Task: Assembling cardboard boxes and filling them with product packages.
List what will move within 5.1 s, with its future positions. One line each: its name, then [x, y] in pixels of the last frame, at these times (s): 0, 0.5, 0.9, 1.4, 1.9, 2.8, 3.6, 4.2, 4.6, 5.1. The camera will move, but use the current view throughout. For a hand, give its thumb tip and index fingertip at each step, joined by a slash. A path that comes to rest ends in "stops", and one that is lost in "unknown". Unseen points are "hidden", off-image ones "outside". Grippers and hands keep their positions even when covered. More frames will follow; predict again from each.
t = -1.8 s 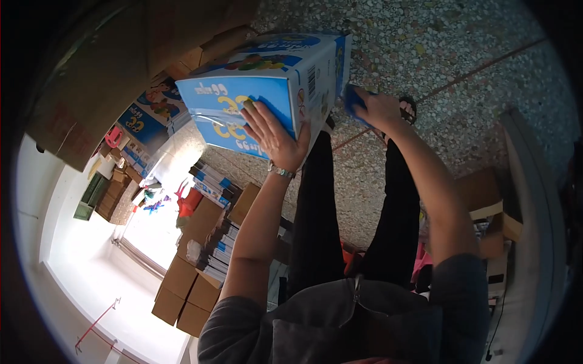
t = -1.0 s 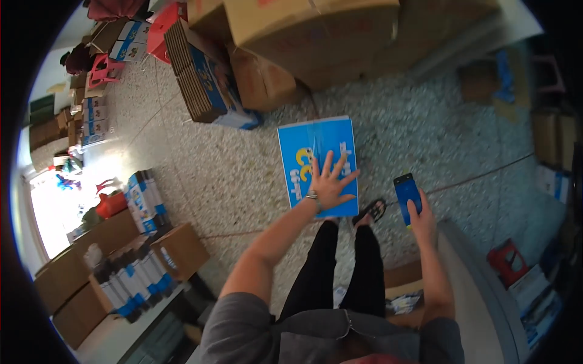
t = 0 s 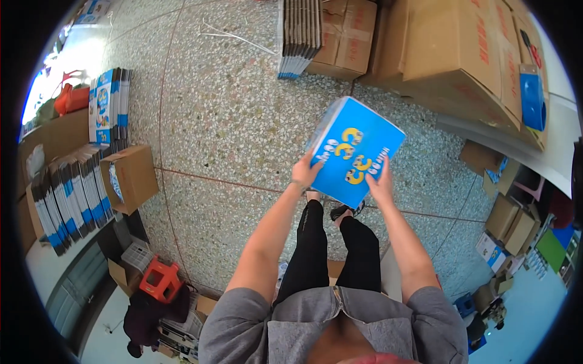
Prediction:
blue and white printed carton: [353, 151] [219, 153] [218, 137] stops
blue and white printed carton: hidden hidden [252, 26] [254, 70] [329, 153] [402, 199] [399, 186] [407, 182] [397, 182] [404, 181]
left hand: [318, 167]/[311, 151] [213, 180]/[207, 179] [221, 181]/[211, 183] [261, 105]/[249, 101] [349, 193]/[331, 168] [346, 166]/[354, 151] [386, 191]/[392, 170] [391, 182]/[391, 167] [384, 207]/[401, 200] [381, 209]/[399, 202]
right hand: [366, 174]/[383, 157] [248, 122]/[244, 99] [266, 39]/[261, 23] [295, 148]/[277, 136] [330, 166]/[339, 132] [434, 230]/[442, 212] [404, 215]/[410, 192] [416, 193]/[424, 176] [426, 166]/[430, 151] [400, 184]/[395, 171]

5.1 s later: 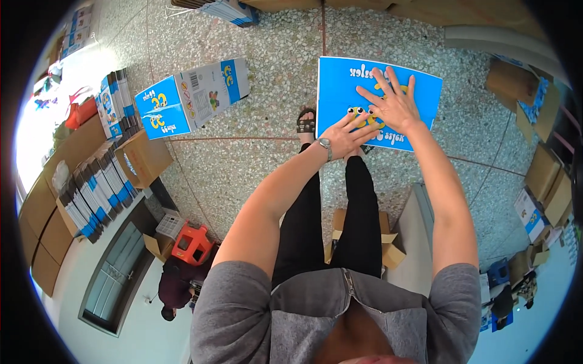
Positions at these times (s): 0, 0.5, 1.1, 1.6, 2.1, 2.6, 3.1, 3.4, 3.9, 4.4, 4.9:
blue and white printed carton: [379, 103] [371, 102] [372, 101] [401, 102] [397, 108] [398, 105] [403, 95] [384, 83] stops
blue tape dispenser: hidden hidden hidden hidden hidden hidden hidden hidden [401, 128] [367, 159] [382, 161]
left hand: [356, 144]/[378, 133] [339, 90]/[307, 78] [337, 88]/[315, 84] [382, 76]/[357, 51] [382, 90]/[361, 56] [387, 93]/[365, 60] [382, 82]/[366, 54] [383, 30]/[385, 27] outside/[358, 31] [244, 85]/[309, 83] [227, 141]/[272, 119]
right hand: [372, 107]/[358, 89] [366, 99]/[358, 80] [400, 100]/[439, 87] [420, 123]/[450, 134] [414, 129]/[437, 135] [422, 139]/[425, 140] unknown

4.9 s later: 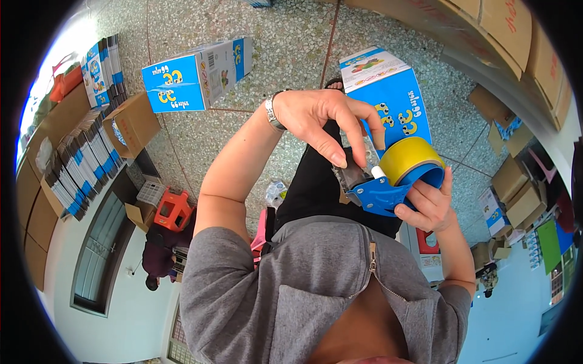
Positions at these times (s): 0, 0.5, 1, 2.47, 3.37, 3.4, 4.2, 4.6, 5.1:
blue and white printed carton: [384, 96] [384, 96] [384, 96] [384, 96] [384, 96] [384, 96] [389, 87] [394, 95] [411, 121]
blue tape dispenser: [392, 178] [399, 173] [398, 165] [393, 149] [395, 125] [397, 124] [396, 118] [397, 118] [404, 147]
left hand: [337, 170]/[360, 164] [337, 167]/[359, 153] [353, 157]/[360, 139] [372, 87]/[376, 106] [363, 50]/[355, 52] [364, 50]/[355, 52] [359, 61]/[356, 51] [384, 83]/[382, 72] [377, 74]/[375, 64]
right hand: [400, 203]/[391, 209] [405, 202]/[400, 202] [395, 202]/[413, 183] [402, 185]/[414, 157] [401, 149]/[411, 127] [401, 148]/[412, 127] [401, 135]/[410, 118] [406, 129]/[410, 110] [410, 163]/[414, 143]

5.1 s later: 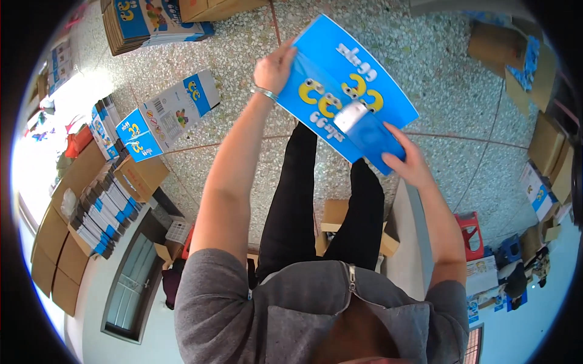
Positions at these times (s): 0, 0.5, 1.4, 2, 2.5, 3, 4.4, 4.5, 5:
blue and white printed carton: [343, 89] [335, 93] [343, 93] [286, 94] [289, 84] [254, 100] [217, 139] stops
blue and white printed carton: hidden hidden hidden hidden hidden hidden [118, 25] [119, 25] [97, 47]
blue tape dispenser: [372, 136] [392, 155] [409, 155] [546, 109] hidden hidden hidden hidden hidden
left hand: [296, 52]/[293, 43] [271, 43]/[265, 38] [367, 125]/[374, 106] [331, 151]/[340, 125] [300, 144]/[308, 135] [266, 143]/[280, 133] [280, 182]/[281, 177] [286, 185]/[287, 180] [276, 183]/[275, 173]
right hand: [385, 156]/[385, 125] [399, 165]/[397, 146] [415, 157]/[423, 147] [536, 162]/[567, 143] unknown

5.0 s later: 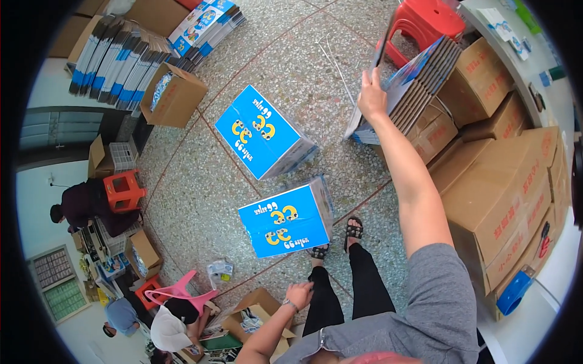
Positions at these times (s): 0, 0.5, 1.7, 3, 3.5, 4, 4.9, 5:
blue and white printed carton: [375, 66] [361, 169] [385, 313] [392, 310] [393, 305] [398, 301] [394, 310] [390, 309]
left hand: [312, 291]/[314, 284] [372, 195]/[357, 174] [364, 283]/[376, 278] [367, 306]/[383, 301] [382, 302]/[390, 289] [392, 299]/[388, 294] [369, 314]/[388, 316] [365, 313]/[383, 316]
right hand: [366, 95]/[368, 72] [371, 253]/[368, 238] [386, 335]/[406, 333] [390, 321]/[395, 309] [379, 342]/[391, 327] [396, 324]/[405, 317] [413, 318]/[418, 309] [409, 320]/[413, 311]

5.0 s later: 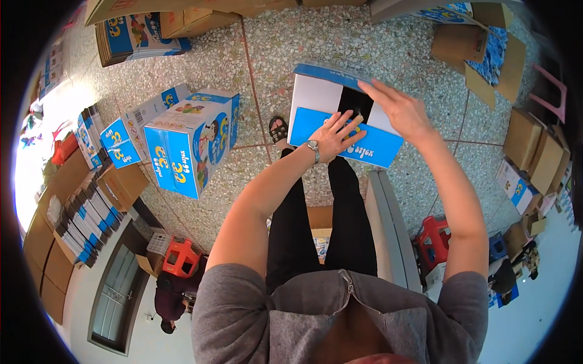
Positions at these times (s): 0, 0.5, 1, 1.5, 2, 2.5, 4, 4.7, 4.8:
blue and white printed carton: [345, 114] [347, 107] [347, 111] [338, 106] [322, 111] [336, 101] [248, 58] stops
blue tape dispenser: hidden hidden hidden hidden outside hidden [327, 124] [351, 128] [351, 129]
left hand: [339, 148]/[365, 131] [336, 147]/[347, 137] [318, 99]/[285, 78] [308, 86]/[288, 57] [301, 91]/[295, 62] [313, 81]/[306, 49] [147, 52]/[199, 48] [268, 41]/[269, 48] [271, 46]/[272, 53]
right hand: [387, 102]/[363, 84] [353, 121]/[345, 103] [373, 119]/[389, 97] [369, 123]/[396, 111] [344, 144]/[373, 125] [361, 132]/[388, 118] [269, 162]/[220, 111] [328, 145]/[341, 101] [329, 145]/[340, 102]

